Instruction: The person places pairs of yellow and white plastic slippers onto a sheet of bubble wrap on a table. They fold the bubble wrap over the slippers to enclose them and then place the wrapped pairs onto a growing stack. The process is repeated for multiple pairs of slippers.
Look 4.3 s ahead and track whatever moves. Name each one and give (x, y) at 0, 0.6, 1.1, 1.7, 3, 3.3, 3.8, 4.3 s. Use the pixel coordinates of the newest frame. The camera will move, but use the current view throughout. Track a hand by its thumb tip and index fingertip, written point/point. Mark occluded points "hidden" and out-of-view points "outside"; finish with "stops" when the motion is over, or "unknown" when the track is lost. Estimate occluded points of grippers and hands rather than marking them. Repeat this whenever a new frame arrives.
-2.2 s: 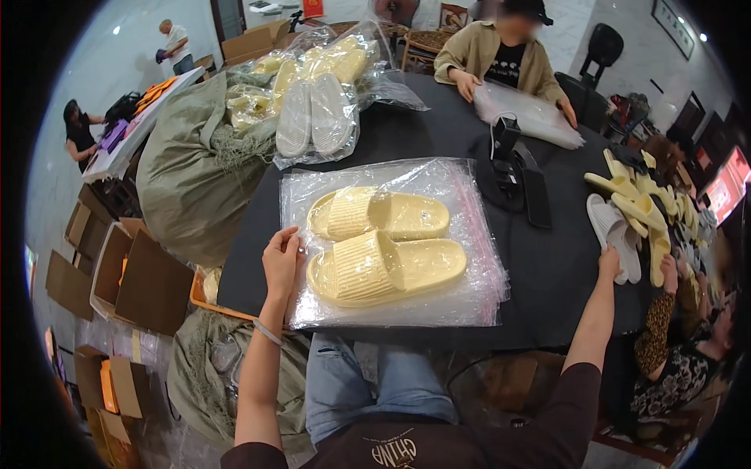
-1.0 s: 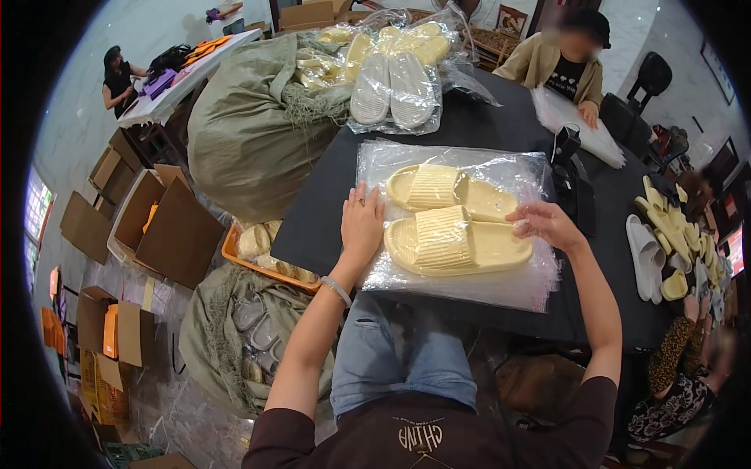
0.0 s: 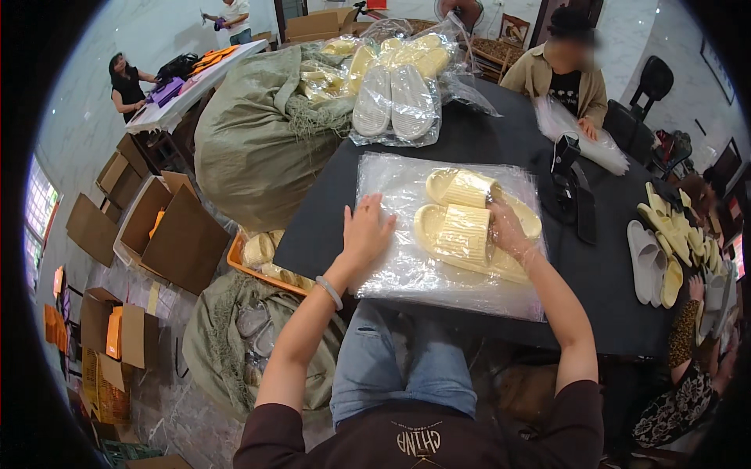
pair of yellow slippers: (475, 224) (476, 223) (493, 225) (522, 160) (493, 212) (494, 214) (493, 214) (405, 252)
left hand: (392, 215)/(377, 194) (369, 162)/(365, 166) (388, 219)/(375, 195) (405, 233)/(377, 194) (417, 191)/(407, 168) (398, 179)/(383, 161) unknown
right hand: (484, 222)/(478, 211) (483, 225)/(478, 210) (502, 225)/(493, 211) (543, 160)/(542, 149) (490, 194)/(500, 196) (492, 196)/(500, 196) (494, 197)/(501, 197) (394, 234)/(402, 228)

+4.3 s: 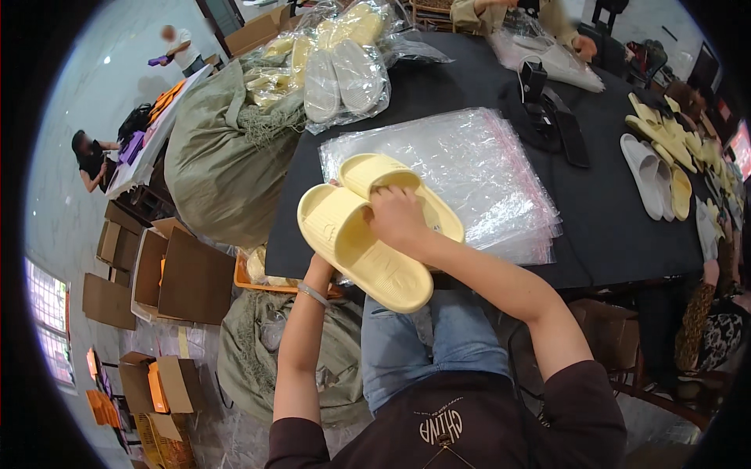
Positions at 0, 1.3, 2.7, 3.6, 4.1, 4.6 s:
pair of yellow slippers: (379, 227) (491, 194) (654, 188) (642, 193) stops
left hand: (348, 224)/(345, 203) (362, 206)/(349, 185) (366, 202)/(352, 183) (358, 192)/(343, 178) (359, 127)/(337, 93) (333, 113)/(333, 92)
right hand: (370, 210)/(377, 202) (493, 182)/(502, 173) (656, 173)/(658, 164) (431, 143)/(425, 128) (418, 176)/(413, 168) (417, 178)/(413, 171)

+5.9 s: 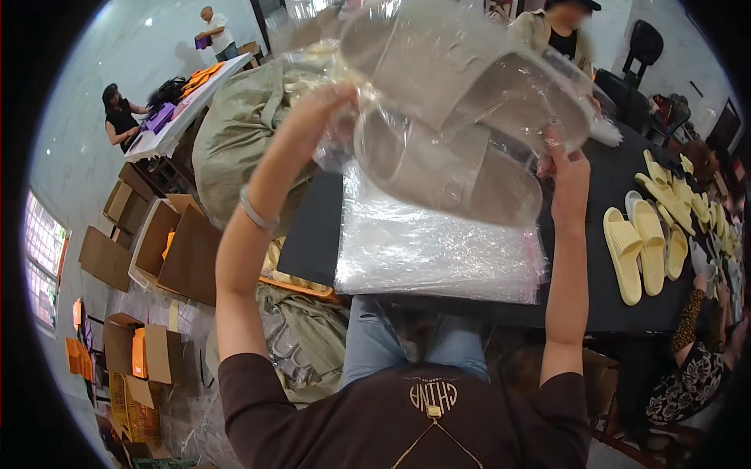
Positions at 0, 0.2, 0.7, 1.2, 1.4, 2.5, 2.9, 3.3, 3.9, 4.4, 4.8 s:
pair of white slippers: (458, 123) (453, 202) (446, 212) (449, 215) (448, 207) (471, 193) (470, 220) (527, 195) (466, 166) (413, 213) (484, 198)
clear plastic bag: (446, 123) (437, 204) (429, 220) (430, 221) (427, 221) (431, 219) (429, 223) (432, 222) (425, 223) stops
left hand: (352, 90)/(357, 97) (366, 182)/(363, 180) (355, 217)/(346, 202) (340, 228)/(337, 235) (334, 206)/(327, 213) (363, 272)/(362, 255) (394, 296)/(384, 247) (401, 298)/(393, 250) (389, 245)/(384, 219) (379, 231)/(366, 206) (378, 226)/(358, 201)
right hand: (546, 135)/(540, 141) (517, 177)/(519, 173) (491, 195)/(502, 178) (505, 211)/(511, 200) (521, 181)/(520, 171) (484, 194)/(480, 181) (481, 213)/(476, 199) (526, 198)/(523, 190) (497, 154)/(502, 143) (415, 204)/(420, 192) (486, 184)/(497, 176)

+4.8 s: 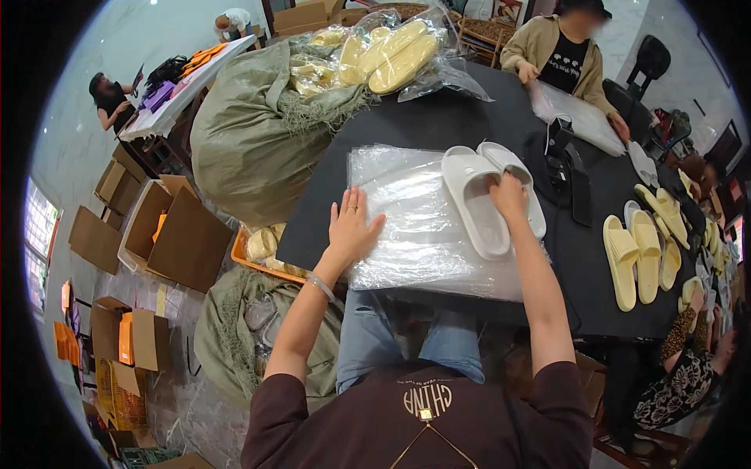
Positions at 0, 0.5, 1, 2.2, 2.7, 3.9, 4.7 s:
pair of white slippers: (492, 197) (474, 190) (487, 211) (631, 229) (638, 233) stops
pair of yellow slippers: (397, 56) (397, 56) (397, 56) (397, 56) (397, 56) (428, 195) (438, 211)
clear plastic bag: (404, 52) (404, 52) (404, 52) (404, 52) (404, 52) (437, 194) (441, 214)
left hand: (382, 219)/(362, 192) (404, 253)/(389, 222) (404, 254)/(390, 222) (396, 256)/(380, 224) (412, 234)/(400, 204) (414, 237)/(402, 216) (384, 220)/(375, 200)
right hand: (491, 183)/(501, 176) (473, 187)/(479, 177) (488, 200)/(493, 193) (643, 221)/(651, 216) (486, 75)/(493, 77) (492, 97)/(476, 94) (503, 189)/(510, 189)

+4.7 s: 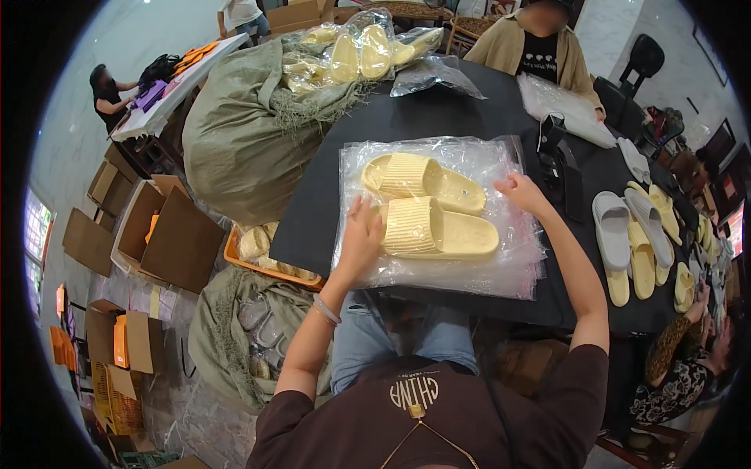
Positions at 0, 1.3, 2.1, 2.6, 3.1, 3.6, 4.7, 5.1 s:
pair of yellow slippers: (429, 208) (434, 198) (437, 197) (447, 202) (531, 203) (493, 151) (468, 193) (465, 194)
left hand: (376, 217)/(367, 197) (381, 226)/(364, 203) (369, 212)/(365, 220) (389, 216)/(375, 189) (393, 223)/(374, 196) (384, 217)/(364, 193) (382, 193)/(361, 167) (358, 145)/(352, 153)
right hand: (494, 185)/(501, 185) (438, 202)/(434, 193) (447, 196)/(433, 185) (451, 204)/(441, 191) (536, 206)/(534, 196) (514, 153)/(513, 138) (467, 176)/(477, 170) (466, 176)/(476, 169)

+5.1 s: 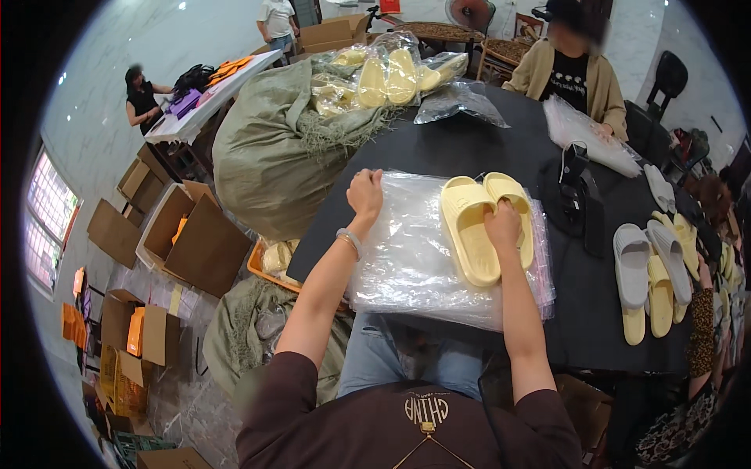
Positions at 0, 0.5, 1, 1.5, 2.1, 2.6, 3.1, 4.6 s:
pair of white slippers: (649, 263) (649, 263) (649, 263) (649, 263) (649, 263) (649, 263) (649, 263) (640, 242)
pair of yellow slippers: (486, 225) (489, 224) (402, 220) (469, 197) (495, 258) (583, 238) (670, 267) (670, 273)
left hand: (381, 171)/(376, 179) (394, 242)/(381, 215) (396, 256)/(389, 234) (397, 250)/(380, 224) (396, 253)/(379, 226) (393, 252)/(377, 225) (390, 252)/(375, 226) (398, 252)/(381, 226)
right hand: (487, 207)/(498, 200) (493, 206)/(500, 200) (395, 203)/(400, 202) (469, 183)/(476, 182) (498, 251)/(506, 245) (600, 236)/(608, 228) (682, 253)/(689, 244) (631, 248)/(633, 243)

